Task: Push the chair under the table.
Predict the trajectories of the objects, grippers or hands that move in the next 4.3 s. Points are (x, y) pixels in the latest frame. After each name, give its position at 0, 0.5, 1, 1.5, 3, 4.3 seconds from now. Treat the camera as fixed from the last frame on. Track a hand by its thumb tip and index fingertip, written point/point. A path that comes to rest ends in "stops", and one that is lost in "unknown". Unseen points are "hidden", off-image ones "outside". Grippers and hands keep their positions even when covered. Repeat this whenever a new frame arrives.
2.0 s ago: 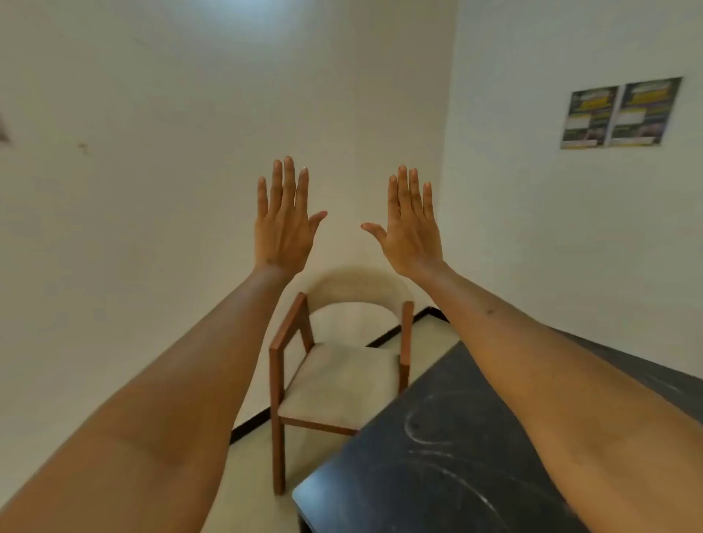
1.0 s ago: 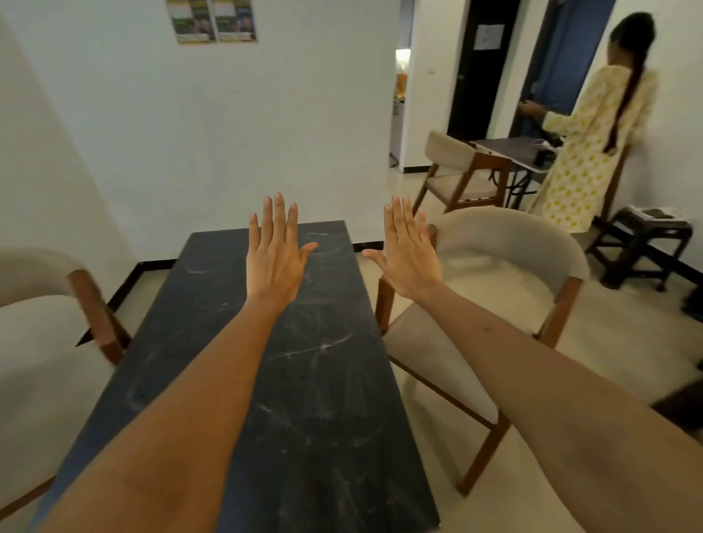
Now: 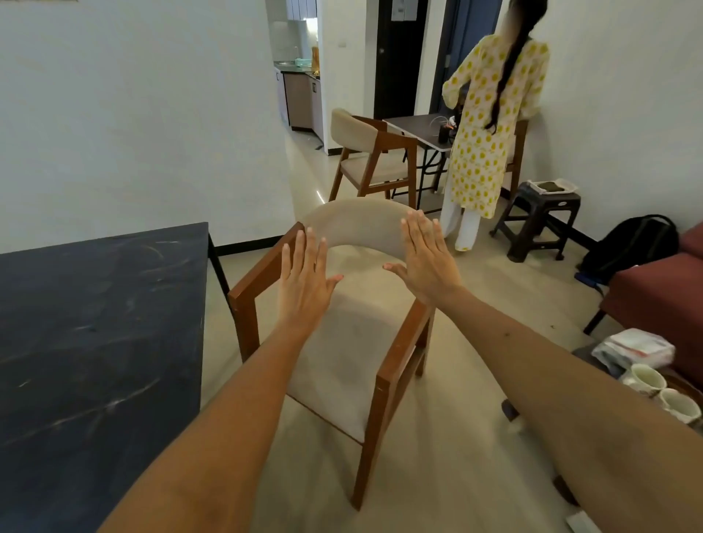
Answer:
wooden armchair with beige upholstery: (346, 352) (346, 352) (346, 352) (331, 353) (329, 369) (333, 366)
left hand: (339, 272)/(319, 235) (354, 242)/(333, 225) (389, 263)/(370, 258) (429, 332)/(413, 342) (337, 414)/(320, 416) (380, 370)/(378, 393)
right hand: (385, 261)/(408, 220) (391, 233)/(397, 202) (402, 225)/(405, 203) (417, 230)/(421, 209) (431, 276)/(449, 278) (311, 258)/(308, 249)

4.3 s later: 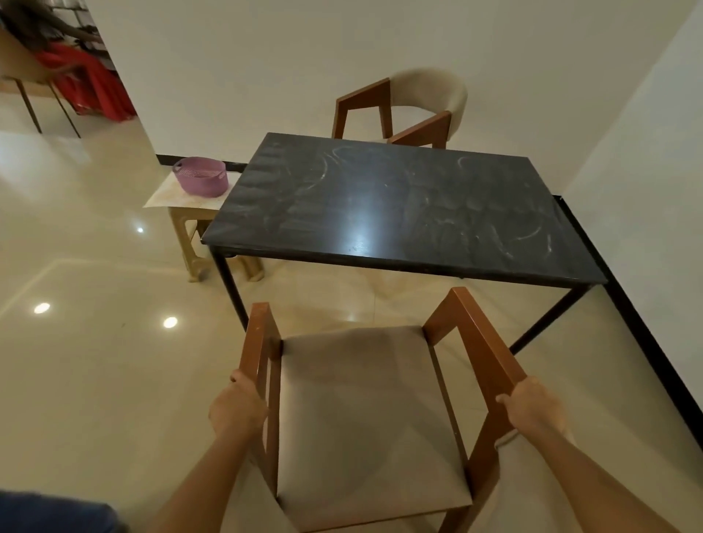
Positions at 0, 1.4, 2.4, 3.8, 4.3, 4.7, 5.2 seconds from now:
wooden armchair with beige upholstery: (368, 423) (380, 393) (384, 388) (345, 343) stops
left hand: (256, 397)/(235, 380) (296, 329)/(280, 310) (297, 324)/(287, 322) (583, 305)/(581, 263) (629, 255)/(624, 218) (624, 202)/(616, 173) (635, 153)/(627, 128)
right hand: (496, 393)/(524, 396) (513, 368)/(539, 372) (516, 363)/(539, 366) (625, 322)/(683, 294) (662, 260)/outside (655, 205)/(686, 180) (653, 160)/(672, 137)

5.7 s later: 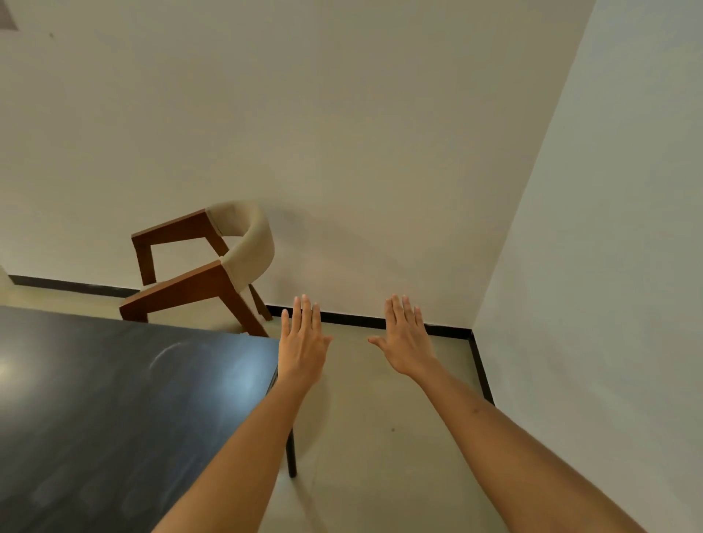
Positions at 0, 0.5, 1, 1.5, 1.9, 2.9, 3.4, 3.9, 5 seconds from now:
wooden armchair with beige upholstery: (203, 288) (203, 288) (203, 288) (203, 288) (210, 270) (212, 276) (222, 281) (219, 281) (191, 286)
left hand: (330, 331)/(312, 299) (324, 245)/(310, 225) (292, 220)/(277, 205) (266, 217)/(248, 208) (265, 227)/(242, 229) (270, 228)/(255, 233) (287, 225)/(276, 233) (283, 242)/(261, 242) (239, 248)/(223, 249)
right hand: (371, 332)/(391, 296) (351, 247)/(363, 223) (317, 217)/(321, 196) (274, 205)/(272, 188) (252, 202)/(260, 205) (256, 213)/(266, 213) (267, 212)/(273, 211) (263, 206)/(269, 205) (232, 215)/(238, 201)

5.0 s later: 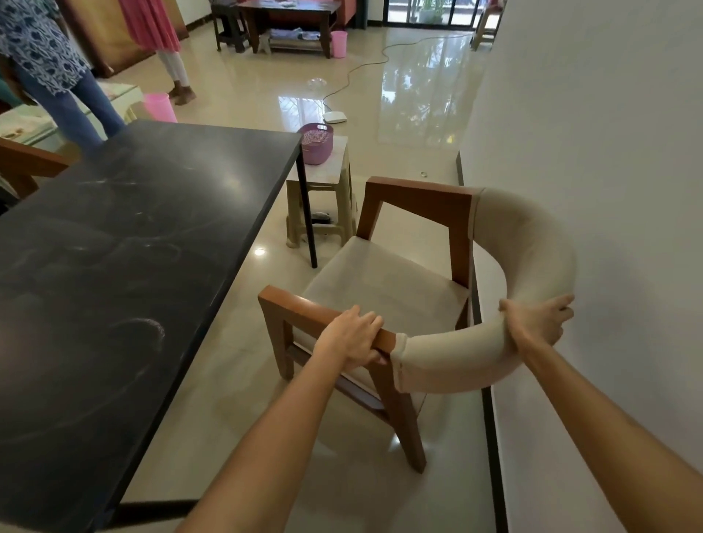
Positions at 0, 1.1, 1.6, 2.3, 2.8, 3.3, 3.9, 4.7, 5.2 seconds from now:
wooden armchair with beige upholstery: (384, 299) (343, 319) (345, 327) (344, 345) (339, 348) (339, 344) (331, 332) (327, 328) (326, 327)
left hand: (390, 353)/(378, 323) (334, 404)/(328, 370) (331, 362)/(315, 361) (307, 343)/(280, 354) (293, 359)/(286, 379) (286, 355)/(261, 366) (278, 336)/(260, 347) (273, 330)/(260, 340) (293, 307)/(265, 307)
right hand: (503, 302)/(570, 295) (471, 309)/(509, 266) (469, 257)/(471, 221) (390, 208)/(372, 196) (372, 210)/(353, 193) (356, 207)/(340, 182) (339, 197)/(323, 174) (335, 192)/(319, 170) (347, 188)/(332, 167)

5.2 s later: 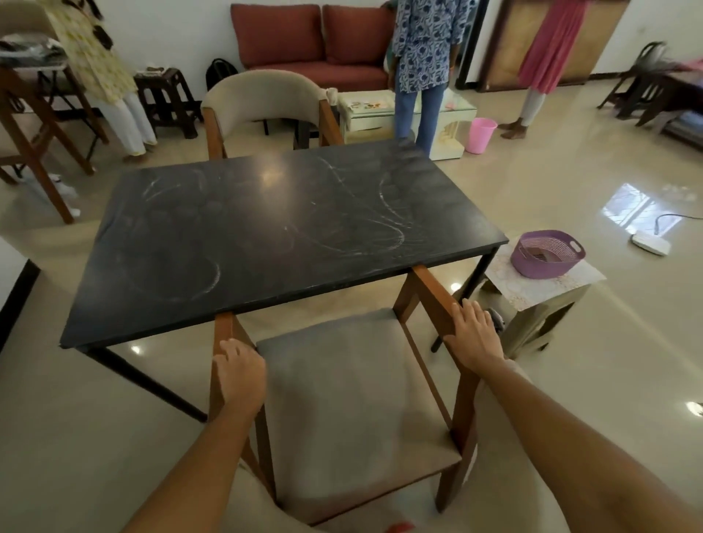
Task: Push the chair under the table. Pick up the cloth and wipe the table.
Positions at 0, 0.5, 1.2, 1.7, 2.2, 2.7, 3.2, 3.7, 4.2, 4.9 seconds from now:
wooden armchair with beige upholstery: (351, 407) (385, 381) stops
left hand: (256, 371)/(243, 347) (365, 348)/(350, 317) (540, 290)/(511, 267) (598, 270)/(572, 247) (607, 239)/(585, 221) (616, 210)/(593, 195) (598, 222)/(573, 214) (587, 225)/(568, 229) (582, 219)/(571, 225) (554, 253)/(546, 262)
right hand: (447, 334)/(456, 300) (457, 350)/(477, 310) (563, 297)/(575, 264) (606, 281)/(619, 251) (622, 245)/(627, 219) (630, 209)/(624, 186) (610, 210)/(587, 191) (596, 207)/(573, 200) (578, 208)/(560, 209) (564, 235)/(557, 242)

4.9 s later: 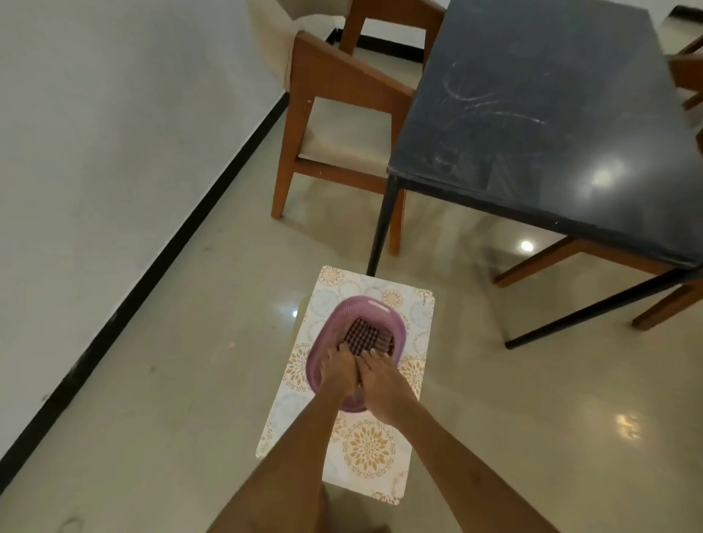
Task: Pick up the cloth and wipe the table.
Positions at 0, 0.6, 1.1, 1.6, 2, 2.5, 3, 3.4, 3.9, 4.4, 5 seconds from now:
checkered cloth: (367, 341) (367, 340) (369, 337) (372, 368) (423, 323) (538, 247) (573, 119) (555, 65) (503, 55) (456, 49) (449, 55)
left hand: (349, 348)/(347, 339) (353, 359)/(356, 362) (357, 339)/(360, 344) (371, 326)/(374, 324) (423, 270)/(423, 269) (548, 217)/(543, 208) (569, 105)/(578, 91) (554, 42)/(556, 31) (476, 58)/(459, 70) (456, 73)/(438, 92) (448, 57)/(440, 73)
right hand: (361, 374)/(358, 345) (358, 369)/(358, 367) (354, 359)/(350, 358) (374, 333)/(364, 338) (435, 312)/(434, 303) (583, 225)/(555, 234) (576, 117)/(572, 105) (566, 46)/(554, 53) (518, 31)/(509, 26) (451, 57)/(445, 46) (454, 58)/(438, 45)

